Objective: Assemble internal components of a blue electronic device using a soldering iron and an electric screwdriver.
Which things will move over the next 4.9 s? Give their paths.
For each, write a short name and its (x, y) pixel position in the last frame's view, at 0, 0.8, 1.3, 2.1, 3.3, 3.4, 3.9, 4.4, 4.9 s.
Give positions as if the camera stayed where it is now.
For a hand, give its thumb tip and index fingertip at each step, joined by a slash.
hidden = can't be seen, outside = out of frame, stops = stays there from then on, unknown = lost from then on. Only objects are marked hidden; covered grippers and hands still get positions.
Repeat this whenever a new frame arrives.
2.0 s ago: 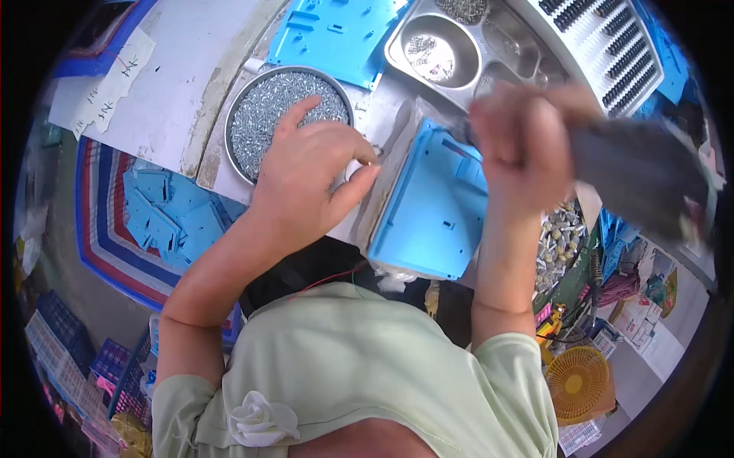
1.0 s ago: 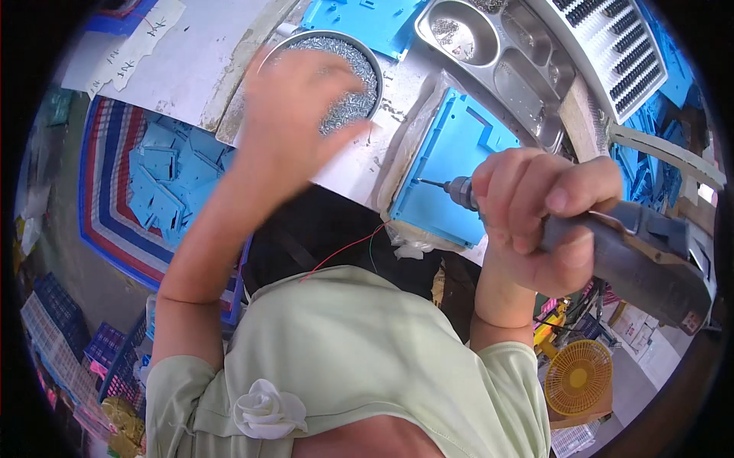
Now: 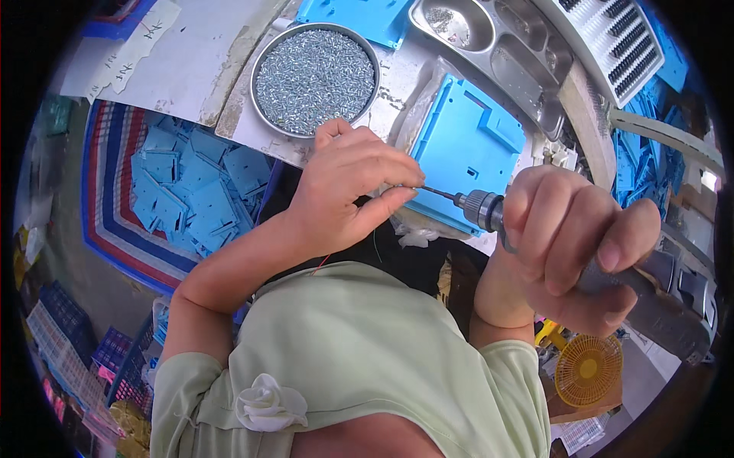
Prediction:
grey electric screwdriver: (596, 263) (578, 282) (578, 275) (606, 249) (627, 291) (624, 278) (629, 216) (629, 240) (645, 195)
blue device with closed back cover: (466, 151) (466, 151) (474, 150) (474, 158) (455, 124) (209, 127) hidden hidden hidden
left hand: (403, 196)/(409, 188) (391, 208)/(407, 193) (414, 156)/(444, 145) (429, 224)/(484, 200) (384, 104)/(401, 61) (159, 138)/(138, 115) (135, 96)/(117, 88) outside unknown
right hand: (617, 333)/(610, 263) (553, 321)/(548, 253) (502, 295)/(508, 241) (619, 236)/(617, 199) (646, 304)/(646, 269) (642, 285)/(640, 255) (639, 207)/(633, 185) (643, 222)/(634, 197) (642, 188)/(662, 173)

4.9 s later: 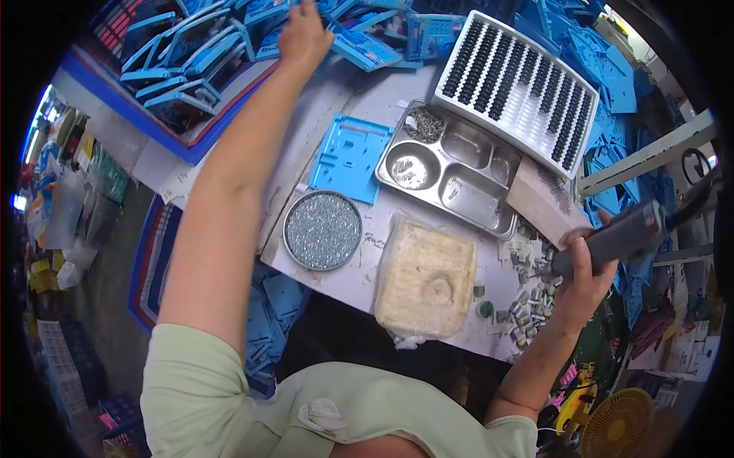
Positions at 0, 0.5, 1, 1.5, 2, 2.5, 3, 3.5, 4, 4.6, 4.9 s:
grey electric screwdriver: (611, 242) (613, 204) stops
open blue device with circuit board: hidden (273, 83) (363, 235) (428, 286) (429, 279) stops
left hand: (327, 35)/(309, 4) (277, 53)/(250, 36) (361, 190)/(401, 139) (401, 328)/(408, 313) (414, 331)/(425, 313) (397, 346)/(408, 339) (363, 350)/(365, 340) (370, 322)/(376, 312) stops
right hand: (575, 240)/(600, 213) (540, 276)/(577, 245) (448, 197)/(380, 204) (464, 277)/(472, 266) (462, 281)/(479, 266) (420, 342)/(426, 312) (388, 327)/(397, 317) (560, 166)/(562, 160) (564, 132)/(565, 128) (440, 316)/(438, 306) (431, 323)/(436, 312)

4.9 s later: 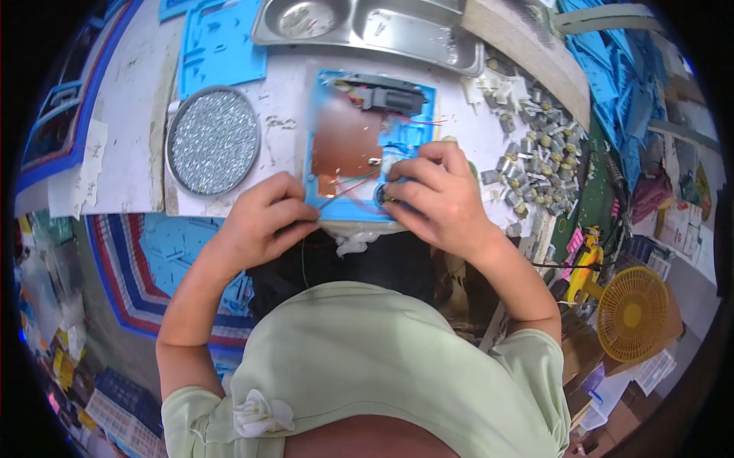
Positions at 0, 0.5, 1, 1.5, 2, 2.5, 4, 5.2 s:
white plastic latch: hidden (470, 99) (490, 166) (428, 212) (485, 214) (420, 177) (408, 169) (408, 169)
small metal spring: hidden hidden (392, 32) (385, 206) (453, 217) hidden hidden hidden
left hand: (310, 231)/(313, 214) (318, 118)/(320, 108) (397, 48)/(405, 36) (356, 199)/(363, 195) (405, 178)/(408, 165) (365, 155)/(369, 143) (363, 165)/(371, 150) (532, 39)/(524, 31)
right hand: (394, 207)/(395, 191) (471, 106)/(478, 91) (487, 183)/(501, 155) (424, 224)/(435, 201) (482, 233)/(486, 201) (430, 191)/(435, 168) (512, 148)/(523, 157) (525, 151)/(532, 122)

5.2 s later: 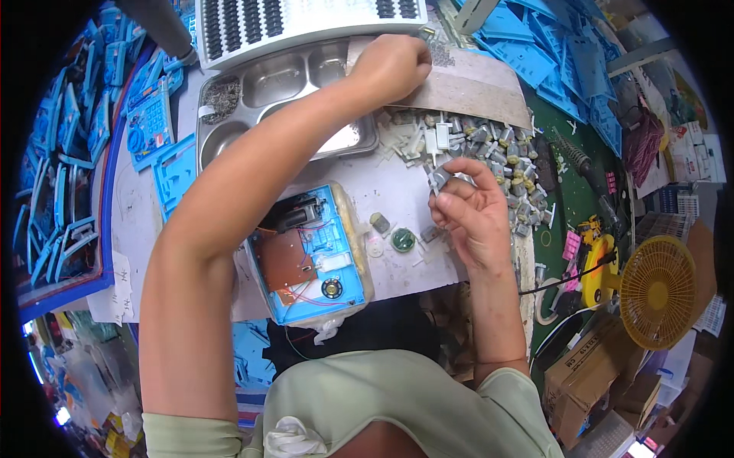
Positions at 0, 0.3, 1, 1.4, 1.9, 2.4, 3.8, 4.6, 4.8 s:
small silver motor: (439, 180) (466, 202) (416, 238) (389, 253) (349, 280) (344, 286) (373, 226) (344, 227) (340, 228)
left hand: (433, 72)/(425, 67) (439, 61)/(437, 58) (351, 258)/(356, 248) (338, 291)/(331, 271) (338, 297)/(325, 273) (327, 296)/(320, 284) (312, 262)/(318, 252) (303, 288)/(308, 272) (275, 258)/(267, 240)
right hand: (443, 202)/(448, 166) (459, 223)/(470, 188) (428, 242)/(410, 229) (397, 275)/(384, 246) (359, 296)/(343, 266) (351, 299)/(332, 263) (371, 240)/(373, 216) (352, 232)/(349, 212) (350, 235)/(344, 215)

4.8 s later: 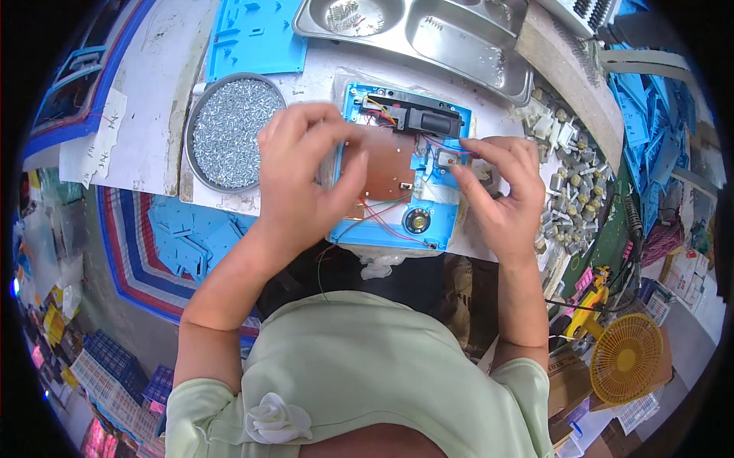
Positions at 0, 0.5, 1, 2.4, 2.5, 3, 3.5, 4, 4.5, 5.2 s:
black soldering iron: (633, 215) (633, 215) (633, 215) (633, 215) (636, 230) (636, 279) (538, 248) (508, 239) stops
left hand: (353, 158)/(360, 131) (399, 182)/(414, 171) (400, 153)/(420, 140) (425, 168)/(447, 163) (417, 164)/(439, 159) (419, 173)/(436, 165) (425, 171)/(435, 163) stops
right hand: (455, 173)/(466, 149) (445, 170)/(457, 168) (442, 168)/(458, 164) (635, 256)/(634, 249) (638, 254)/(637, 245) (636, 299)/(637, 288) (518, 263)/(539, 253) (492, 253)/(510, 243) (487, 250)/(507, 242) (486, 249)/(506, 244)

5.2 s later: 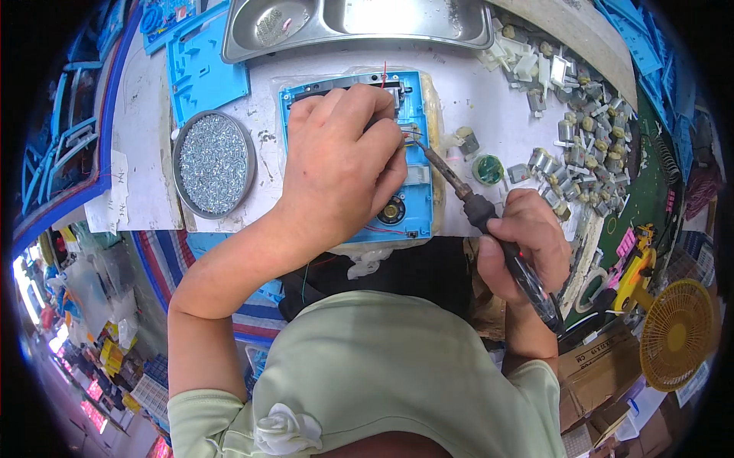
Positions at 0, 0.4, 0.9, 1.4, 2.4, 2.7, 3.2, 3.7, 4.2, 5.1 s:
black soldering iron: (483, 214) (495, 213) (496, 212) (497, 206) (482, 197) (480, 196) (480, 204) (483, 201) (507, 190) (406, 52)
left hand: (391, 152)/(388, 145) (392, 152)/(390, 144) (392, 153)/(389, 148) (380, 153)/(393, 135) (386, 147)/(395, 132) (387, 146)/(395, 133) (388, 145)/(394, 134) (387, 142)/(402, 129) (392, 131)/(403, 112) (365, 128)/(366, 123)
right hand: (477, 229)/(494, 220) (490, 227)/(508, 218) (490, 227)/(512, 220) (493, 221)/(514, 212) (481, 214)/(499, 203) (477, 213)/(496, 203) (476, 216)/(489, 215) (483, 217)/(497, 214) (503, 205)/(522, 198) (387, 114)/(383, 55)

